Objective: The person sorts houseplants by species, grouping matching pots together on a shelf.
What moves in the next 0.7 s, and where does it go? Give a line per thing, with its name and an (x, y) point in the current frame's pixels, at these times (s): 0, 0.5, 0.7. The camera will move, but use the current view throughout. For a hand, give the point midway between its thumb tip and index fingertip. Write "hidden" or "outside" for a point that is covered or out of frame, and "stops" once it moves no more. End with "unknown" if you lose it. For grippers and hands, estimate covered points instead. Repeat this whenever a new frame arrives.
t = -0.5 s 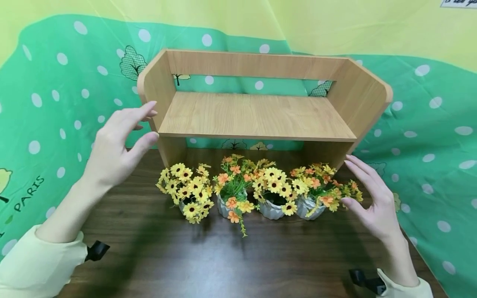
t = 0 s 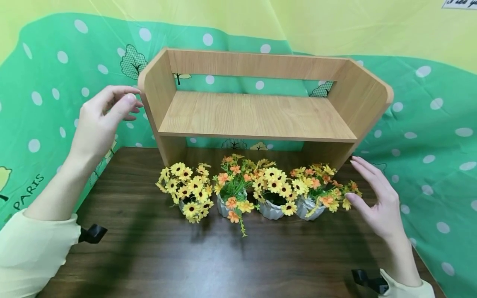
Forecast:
left hand: (143, 94) (138, 81) (144, 78)

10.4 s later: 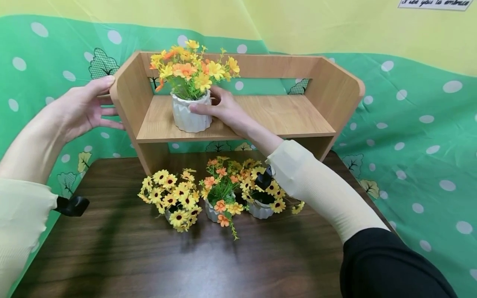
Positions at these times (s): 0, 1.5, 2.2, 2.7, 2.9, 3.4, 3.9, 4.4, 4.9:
right hand: (200, 98) (212, 94) (239, 107) (252, 118) (254, 123) (254, 147) (257, 172) (251, 199) (246, 222)

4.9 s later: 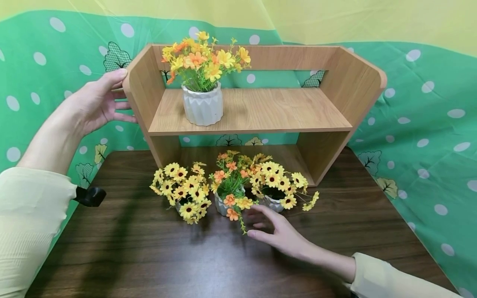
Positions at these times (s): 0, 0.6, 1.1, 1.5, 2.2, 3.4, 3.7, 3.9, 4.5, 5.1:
white pot of mostly orange flowers: (230, 190) (230, 190) (230, 190) (230, 191) (232, 192) (233, 188) (241, 179) (247, 172) (284, 128) (297, 104)
right hand: (256, 217) (252, 211) (247, 198) (243, 196) (248, 197) (242, 191) unknown

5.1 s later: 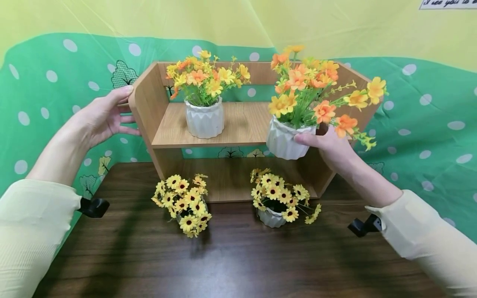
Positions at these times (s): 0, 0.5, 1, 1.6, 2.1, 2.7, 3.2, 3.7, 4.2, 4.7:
white pot of mostly orange flowers: (294, 117) (298, 100) (293, 98) stops
right hand: (302, 134) (306, 104) (302, 111) (301, 115) (301, 110) (301, 107) (315, 107) (333, 120) (332, 149) (321, 168)

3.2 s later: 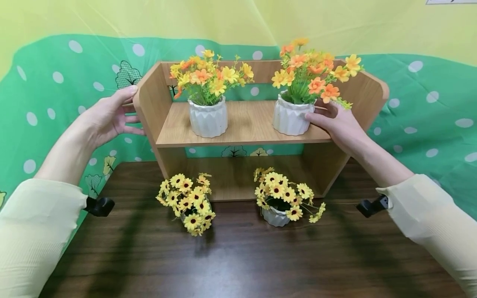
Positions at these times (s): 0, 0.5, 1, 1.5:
right hand: (320, 105) (337, 119) (337, 148) (325, 166)

